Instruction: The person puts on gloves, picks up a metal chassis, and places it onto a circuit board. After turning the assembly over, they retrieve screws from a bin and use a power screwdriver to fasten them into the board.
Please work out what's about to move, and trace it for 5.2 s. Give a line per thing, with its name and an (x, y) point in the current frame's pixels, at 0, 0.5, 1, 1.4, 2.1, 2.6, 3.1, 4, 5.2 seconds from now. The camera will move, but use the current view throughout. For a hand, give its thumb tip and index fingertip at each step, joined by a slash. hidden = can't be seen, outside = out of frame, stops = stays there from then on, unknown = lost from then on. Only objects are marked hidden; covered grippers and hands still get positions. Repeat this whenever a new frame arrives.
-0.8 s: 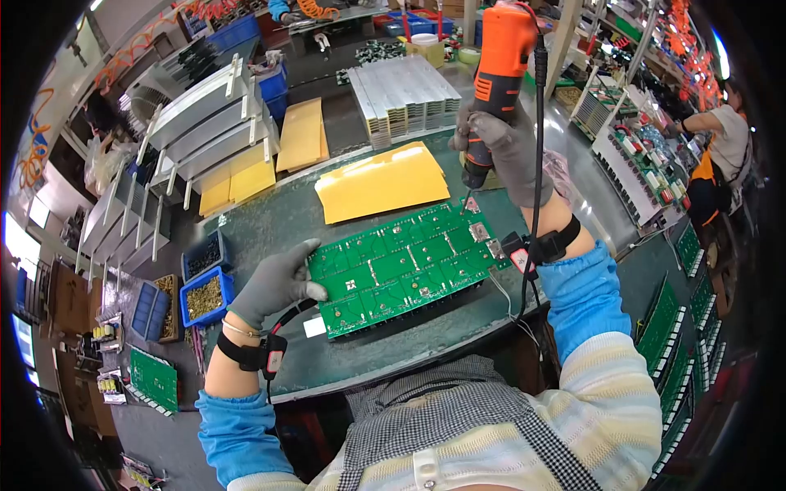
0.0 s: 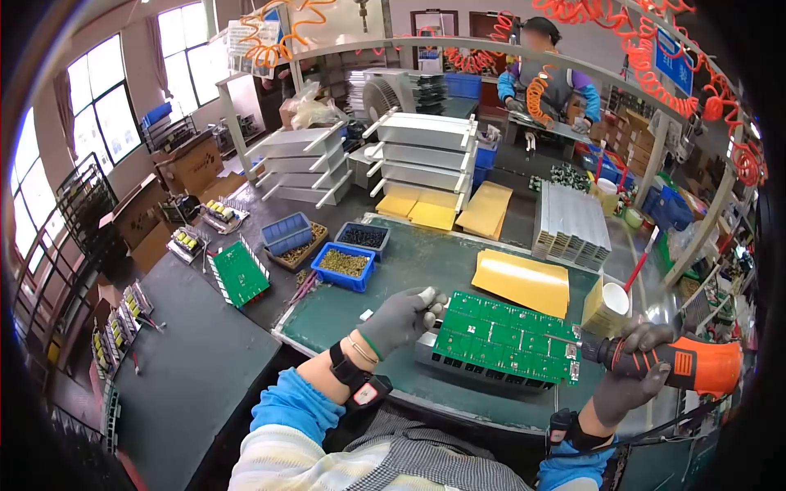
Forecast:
orange and black power screwdriver: (669, 362) (676, 374) (654, 369) (634, 348) (584, 284) (532, 255) (544, 272) (455, 213) (612, 308)
small screw: hidden hidden (514, 338) (507, 343) (487, 303) (455, 286) (461, 282) (438, 280) hidden
left hand: (429, 288)/(440, 294) (524, 311)/(520, 335) (514, 328)/(506, 343) (502, 344)/(496, 343) (431, 337)/(445, 281) (440, 308)/(452, 286) (439, 307)/(450, 289) (438, 308)/(451, 289) (494, 326)/(496, 320)
right hand: (662, 363)/(647, 345) (685, 382)/(701, 323) (669, 376)/(663, 334) (657, 337)/(647, 318) (578, 272)/(605, 248) (538, 248)/(533, 247) (564, 258)/(552, 252) (451, 224)/(466, 217) (639, 300)/(629, 267)

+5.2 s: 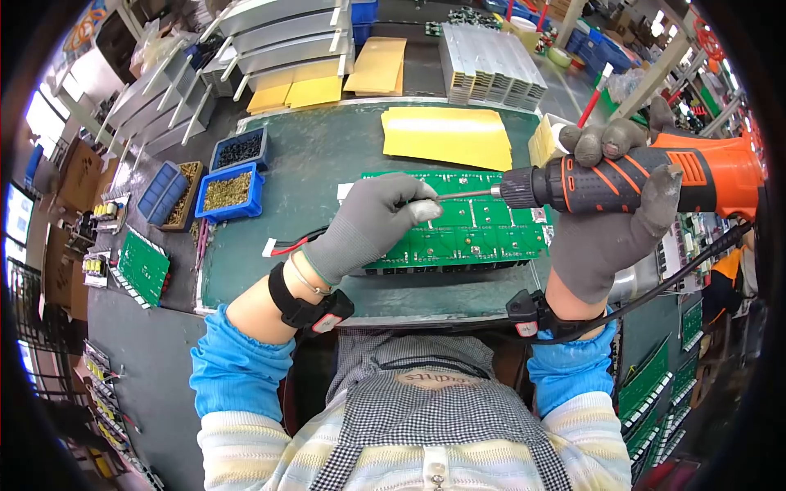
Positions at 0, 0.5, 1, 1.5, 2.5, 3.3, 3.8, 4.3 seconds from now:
orange and black power screwdriver: (632, 180) (616, 168) (615, 148) (547, 78) (675, 239) (611, 260) (622, 244) (622, 244)
small screw: (437, 199) (441, 202) (461, 176) (455, 182) hidden hidden hidden hidden
left hand: (432, 212)/(432, 202) (438, 215)/(432, 204) (399, 214)/(391, 167) (379, 224)/(374, 174) (191, 183)/(200, 164) (343, 287)/(323, 201) (355, 287)/(353, 203) (352, 282)/(355, 206)
right hand: (681, 177)/(642, 114) (656, 156)/(610, 137) (610, 126)/(610, 106) (499, 84)/(507, 69) (638, 221)/(646, 184) (625, 250)/(622, 235) (561, 219)/(563, 188) (544, 195)/(537, 175)

